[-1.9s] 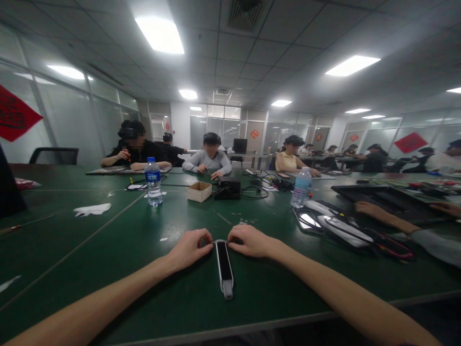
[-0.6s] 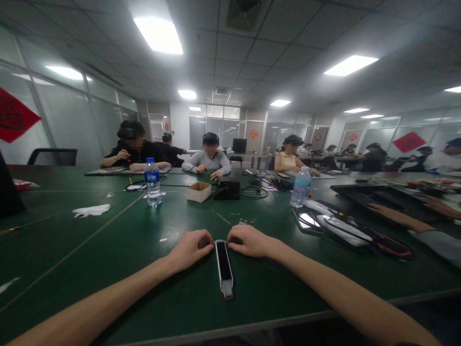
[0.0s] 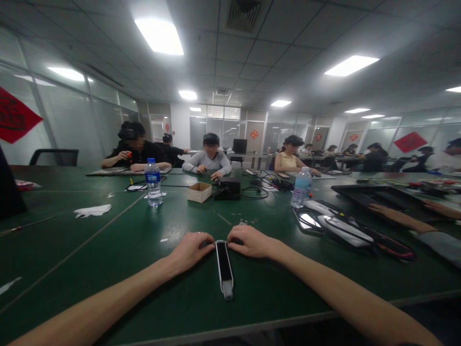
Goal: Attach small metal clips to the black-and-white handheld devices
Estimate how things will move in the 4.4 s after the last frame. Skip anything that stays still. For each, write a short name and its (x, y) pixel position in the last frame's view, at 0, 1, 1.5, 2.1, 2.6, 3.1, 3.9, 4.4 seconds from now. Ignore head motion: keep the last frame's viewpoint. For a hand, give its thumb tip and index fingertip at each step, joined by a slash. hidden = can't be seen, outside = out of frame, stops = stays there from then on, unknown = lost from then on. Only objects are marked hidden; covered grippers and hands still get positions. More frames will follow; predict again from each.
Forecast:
small metal clip: hidden (250, 233) (250, 233) (244, 241) (238, 249) (235, 249) stops
small metal clip: (241, 223) (241, 223) (241, 223) (241, 223) hidden hidden (242, 226) (230, 224)
left hand: (214, 247)/(215, 245) (214, 251)/(216, 244) (213, 251)/(215, 245) (212, 251)/(215, 245) (211, 248)/(215, 245) (211, 247)/(215, 245) (213, 248)/(216, 244) (213, 242)/(214, 229)
right hand: (230, 246)/(228, 245) (252, 222)/(247, 221) (254, 223)/(251, 224) (248, 232)/(243, 234) (237, 242)/(232, 244) (233, 244)/(228, 246) (249, 226)/(242, 228) (239, 228)/(232, 230)

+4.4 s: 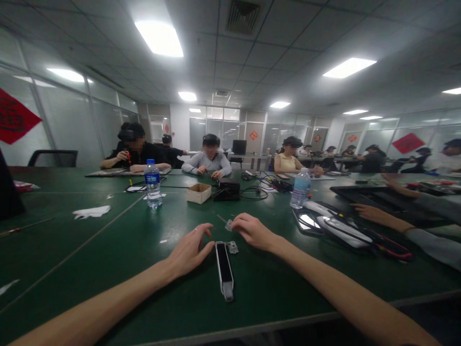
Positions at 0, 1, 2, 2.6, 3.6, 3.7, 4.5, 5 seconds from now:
small metal clip: (229, 225) (212, 241) (211, 245) (211, 245) (206, 246) stops
left hand: (212, 243)/(213, 230) (205, 239)/(211, 239) (199, 250)/(207, 251) (203, 248)/(206, 252) (211, 247)/(211, 246) stops
right hand: (238, 229)/(231, 231) (233, 237)/(228, 236) (234, 247)/(231, 246) (234, 247)/(232, 246) (232, 245)/(230, 243) (233, 239)/(232, 237) (258, 222)/(253, 221) (255, 224)/(252, 225)

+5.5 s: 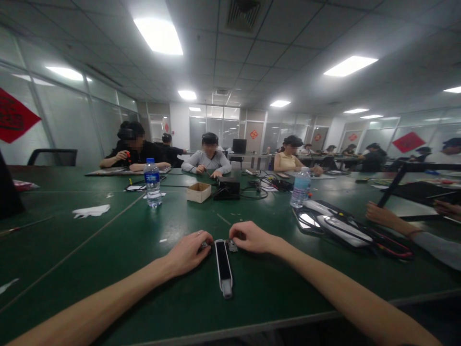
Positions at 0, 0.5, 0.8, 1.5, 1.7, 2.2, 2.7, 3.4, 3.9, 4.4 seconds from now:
right hand: (235, 240)/(231, 240) (233, 242)/(230, 241) (233, 243)/(229, 241) (233, 242)/(230, 241) (232, 244)/(229, 242) (234, 235)/(232, 232) (245, 226)/(241, 222) (251, 223)/(245, 224) (249, 222)/(241, 220) (224, 245)/(216, 247)

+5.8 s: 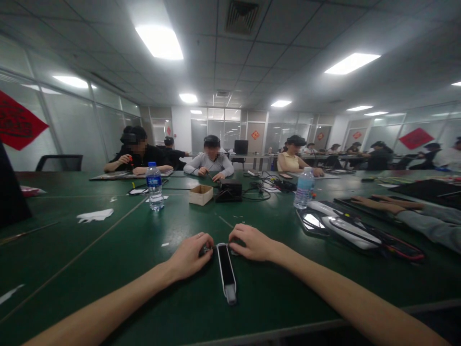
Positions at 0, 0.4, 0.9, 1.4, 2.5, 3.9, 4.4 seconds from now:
right hand: (231, 246)/(230, 242) (231, 248)/(227, 247) (231, 248)/(228, 245) (231, 248)/(227, 246) (249, 227)/(245, 227) (232, 249)/(231, 249) (232, 250)/(231, 247)

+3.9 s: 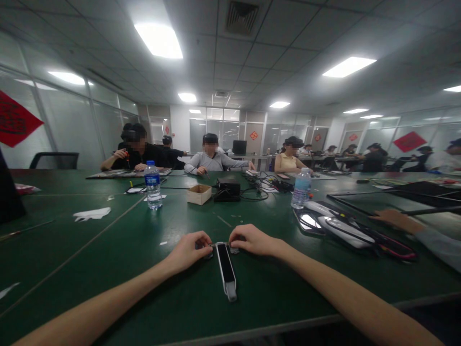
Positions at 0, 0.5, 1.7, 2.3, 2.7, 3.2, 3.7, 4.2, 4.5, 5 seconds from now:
right hand: (232, 247)/(230, 246) (231, 247)/(231, 245) (231, 243)/(231, 245) (232, 247)/(231, 245) (231, 245)/(231, 244) (232, 247)/(231, 245) (232, 242)/(232, 244) (233, 244)/(232, 245) (233, 245)/(232, 245) (236, 236)/(233, 235)

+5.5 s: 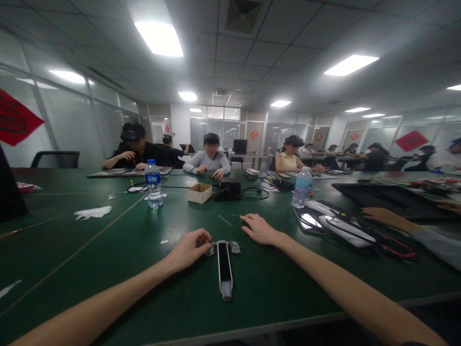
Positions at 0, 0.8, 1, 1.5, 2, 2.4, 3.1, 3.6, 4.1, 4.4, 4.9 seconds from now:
right hand: (242, 227)/(239, 219) (235, 236)/(233, 239) (235, 233)/(236, 235) (240, 257)/(241, 254) (248, 241)/(245, 243) (225, 251)/(223, 248) (224, 246)/(223, 243) (234, 246)/(235, 244) stops

